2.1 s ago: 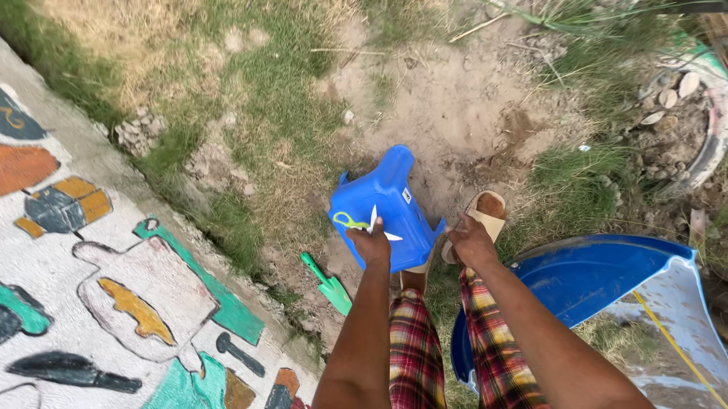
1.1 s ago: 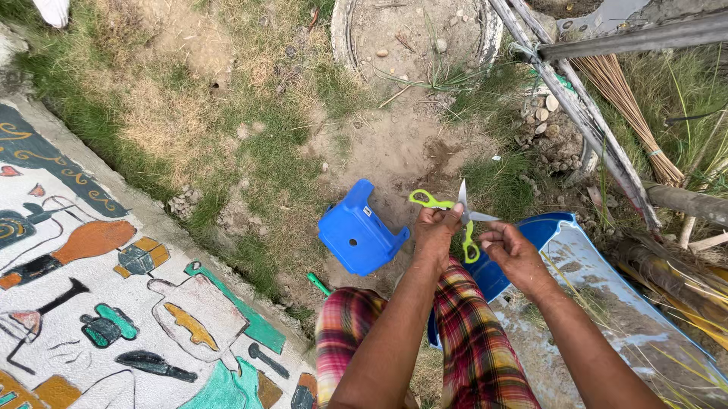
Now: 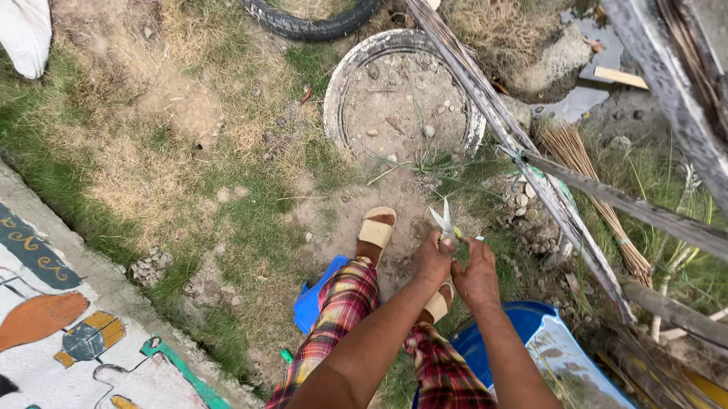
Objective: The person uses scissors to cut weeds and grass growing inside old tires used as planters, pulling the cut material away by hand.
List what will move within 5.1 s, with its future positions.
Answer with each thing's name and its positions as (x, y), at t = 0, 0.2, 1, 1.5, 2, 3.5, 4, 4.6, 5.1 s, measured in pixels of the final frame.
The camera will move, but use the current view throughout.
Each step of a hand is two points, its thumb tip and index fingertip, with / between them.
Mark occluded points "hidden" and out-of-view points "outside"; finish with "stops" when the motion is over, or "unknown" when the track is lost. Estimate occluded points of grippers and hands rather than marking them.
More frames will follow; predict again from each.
green-handled scissors: (448, 231) (451, 215) (503, 210) (524, 276) (469, 240) (459, 200) (449, 196) (453, 213) (451, 209)
long-leaved weed with roots: (422, 167) (422, 167) (422, 167) (422, 167) (422, 167) (445, 119) (427, 102) (446, 107) (439, 114)
left hand: (447, 236)/(443, 225) (447, 222)/(437, 218) (500, 210)/(490, 207) (432, 241)/(435, 229) (468, 209)/(476, 204) (438, 115)/(438, 121) (422, 110)/(426, 86) (445, 112)/(441, 121) (438, 112)/(436, 122)
right hand: (454, 263)/(466, 237) (446, 245)/(457, 216) (494, 232)/(515, 218) (510, 301)/(540, 286) (452, 254)/(465, 247) (445, 216)/(454, 208) (437, 211)/(449, 201) (440, 227)/(450, 219) (435, 225)/(445, 217)

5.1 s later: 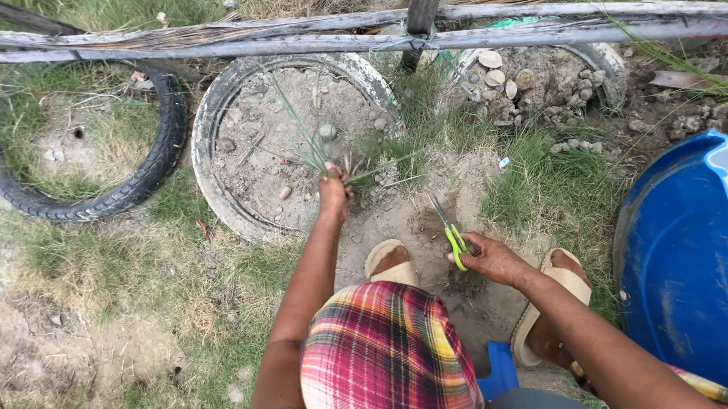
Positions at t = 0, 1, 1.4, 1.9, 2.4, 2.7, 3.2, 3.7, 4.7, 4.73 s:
green-handled scissors: (448, 226) (467, 220) (467, 220) (447, 221) (438, 223) (431, 224) (424, 219) (443, 221) (408, 214) (406, 213)
long-leaved weed with roots: (325, 168) (261, 154) (296, 166) stops
large tuft of grass: (394, 153) (394, 153) (394, 153) (394, 153) (394, 153) (394, 153) (394, 153) (394, 153) (379, 166) (380, 166)
left hand: (328, 167)/(341, 175) (233, 140)/(252, 152) (370, 184)/(389, 173) (337, 213)/(339, 189) (399, 207)/(422, 200) (389, 204)/(404, 190) (391, 207)/(395, 203) (373, 199)/(380, 194) stops
right hand: (452, 262)/(458, 239) (469, 254)/(480, 229) (474, 249)/(479, 221) (458, 247)/(459, 220) (456, 253)/(461, 217) (449, 255)/(454, 218) (439, 251)/(444, 212) (461, 237)/(458, 215) (424, 241)/(426, 204) (422, 239)/(425, 203)

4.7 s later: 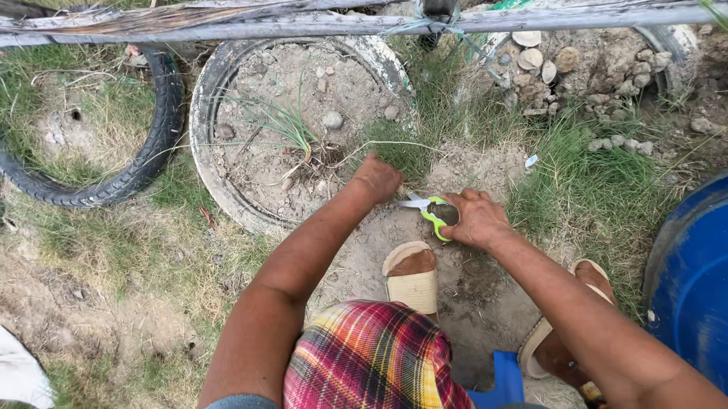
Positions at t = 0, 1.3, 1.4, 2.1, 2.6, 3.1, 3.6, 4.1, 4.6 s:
green-handled scissors: (424, 204) (401, 210) (398, 204) (409, 207) (411, 206) (437, 222) (422, 200) (422, 196) (412, 208)
large tuft of grass: (396, 151) (382, 161) (382, 159) (385, 158) (390, 161) (391, 168) (393, 157) (394, 154) (395, 162)
left hand: (392, 188)/(392, 184) (373, 184)/(369, 167) (381, 183)/(376, 170) (375, 180)/(363, 170) (383, 181)/(373, 168) (409, 194)/(386, 163) (398, 180)/(385, 158) (401, 179)/(391, 166) (400, 177)/(380, 163)
right hand: (441, 235)/(446, 193) (420, 243)/(423, 198) (416, 236)/(419, 192) (424, 236)/(433, 190) (428, 220)/(429, 204) (454, 257)/(461, 212) (432, 234)/(445, 191) (437, 223)/(439, 193) (428, 239)/(435, 200)

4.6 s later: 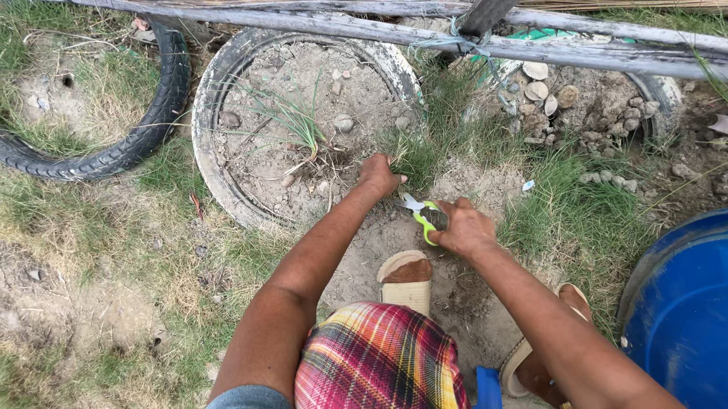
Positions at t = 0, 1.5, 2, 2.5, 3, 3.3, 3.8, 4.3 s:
green-handled scissors: (417, 208) (437, 195) (449, 193) (438, 188) (448, 173) (439, 179) (429, 181) (457, 168)
large tuft of grass: (412, 159) (421, 162) (409, 149) (408, 155) (402, 157) (398, 156) (399, 152) (318, 122)
left hand: (407, 178)/(388, 164) (412, 179)/(421, 167) (416, 166)/(403, 151) (417, 165)/(403, 151) (408, 160)/(387, 142) (404, 160)/(385, 146) (404, 153)/(374, 151) (315, 111)/(294, 121)
right hand: (431, 239)/(440, 203) (451, 220)/(458, 191) (470, 217)/(470, 188) (454, 210)/(456, 184) (466, 201)/(467, 161) (463, 192)/(460, 173) (438, 203)/(440, 164) (475, 196)/(480, 157)

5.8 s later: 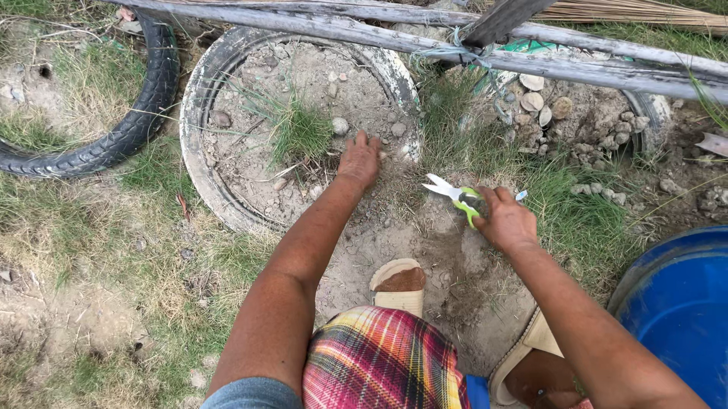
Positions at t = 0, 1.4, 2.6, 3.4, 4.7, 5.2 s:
green-handled scissors: (455, 194) (473, 208) (501, 210) (660, 174) (707, 279) (593, 268)
left hand: (365, 163)/(383, 139) (336, 164)/(329, 123) (325, 156)/(333, 127) outside (517, 222)/(516, 217) (515, 234)/(550, 211)
right hand: (474, 224)/(480, 192) (483, 248)/(499, 201) (514, 256)/(530, 211) (652, 221)/(685, 184) outside (609, 307)/(615, 263)

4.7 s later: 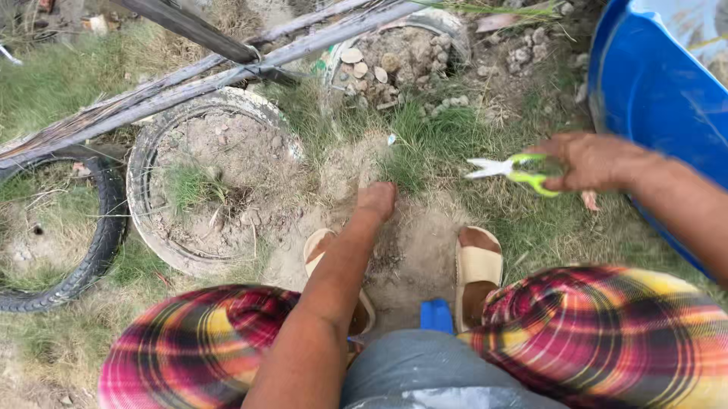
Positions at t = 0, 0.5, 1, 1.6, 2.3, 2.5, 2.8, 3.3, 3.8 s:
green-handled scissors: (506, 168) (464, 204) (455, 196) (465, 202) (452, 215) (441, 215) (429, 215) (425, 217) (406, 225)
small tuft of grass: (400, 170) (400, 170) (400, 170) (400, 170) (413, 204) (412, 200) (415, 198) (397, 201) (404, 203)
left hand: (388, 198)/(389, 195) (401, 208)/(422, 179) (412, 208)/(418, 196) (378, 157)/(381, 161) (412, 206)/(414, 202) (408, 204)/(412, 202) (410, 204)/(414, 202) (390, 205)/(395, 198) (397, 210)/(402, 205)
right hand: (543, 190)/(529, 149) (489, 229)/(481, 192) (479, 221)/(471, 185) (488, 218)/(476, 191) (477, 233)/(467, 203) (463, 236)/(457, 205) (450, 230)/(440, 207) (450, 237)/(439, 207) (419, 243)/(420, 215)

